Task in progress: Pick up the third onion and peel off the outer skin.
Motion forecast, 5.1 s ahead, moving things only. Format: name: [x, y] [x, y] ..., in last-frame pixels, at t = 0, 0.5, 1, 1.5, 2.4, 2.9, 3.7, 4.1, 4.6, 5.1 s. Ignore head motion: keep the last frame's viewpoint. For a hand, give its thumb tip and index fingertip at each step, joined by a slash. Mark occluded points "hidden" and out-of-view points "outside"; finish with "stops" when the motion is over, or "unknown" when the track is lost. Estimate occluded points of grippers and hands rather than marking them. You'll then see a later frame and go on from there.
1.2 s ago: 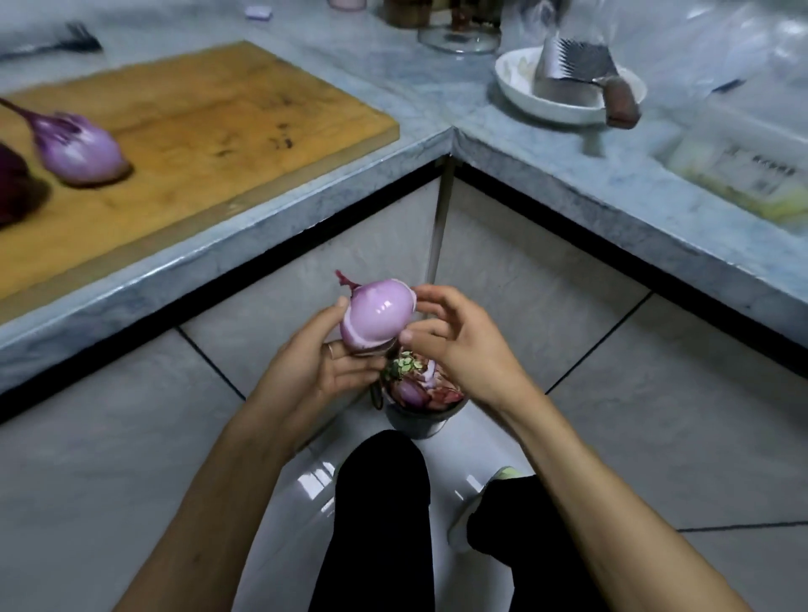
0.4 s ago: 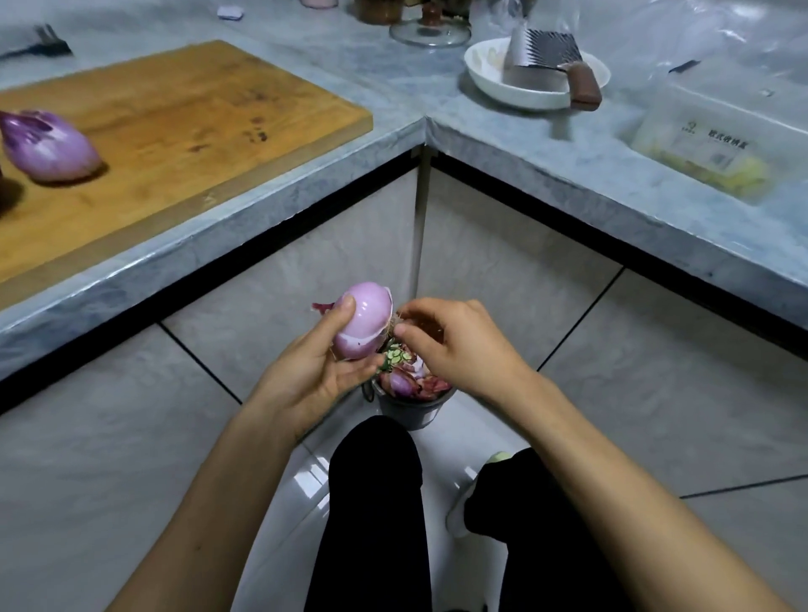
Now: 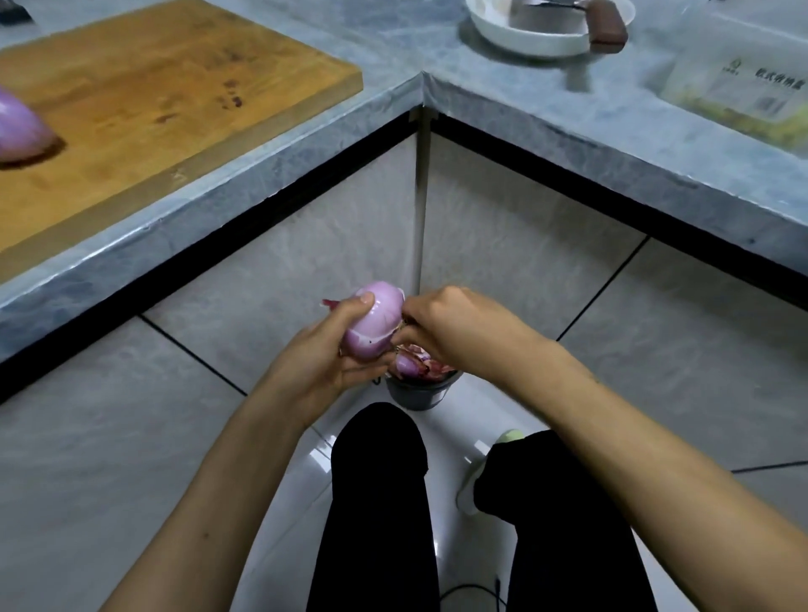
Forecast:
peeled light purple onion: [374, 319] [382, 300] [388, 315] [368, 321] [383, 305] [398, 297] [375, 310] [374, 297] [377, 299] [346, 296]
left hand: [371, 301]/[393, 313] [378, 284]/[396, 290] [395, 306]/[389, 315] [373, 311]/[371, 316] [385, 297]/[386, 301] [399, 286]/[403, 290] [381, 304]/[374, 311] [377, 291]/[375, 293] [372, 288]/[383, 298] [375, 321]/[341, 269]
right hand: [385, 330]/[413, 320] [406, 303]/[415, 324] [425, 327]/[435, 346] [441, 314]/[442, 318] [434, 303]/[431, 303] [414, 309]/[412, 309] [439, 295]/[441, 295] [434, 288]/[442, 283] [434, 295]/[435, 291] [373, 274]/[366, 269]

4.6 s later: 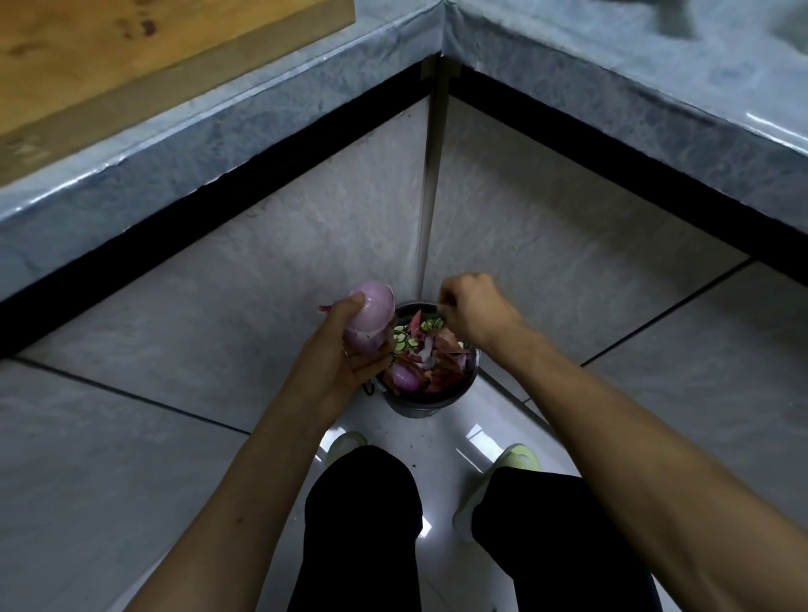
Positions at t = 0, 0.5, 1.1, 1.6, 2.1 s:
peeled light purple onion: [370, 315] [322, 334] hidden hidden outside
left hand: [364, 302]/[379, 312] [363, 367]/[315, 293] unknown
right hand: [443, 307]/[444, 302] [360, 308]/[353, 294] outside unknown

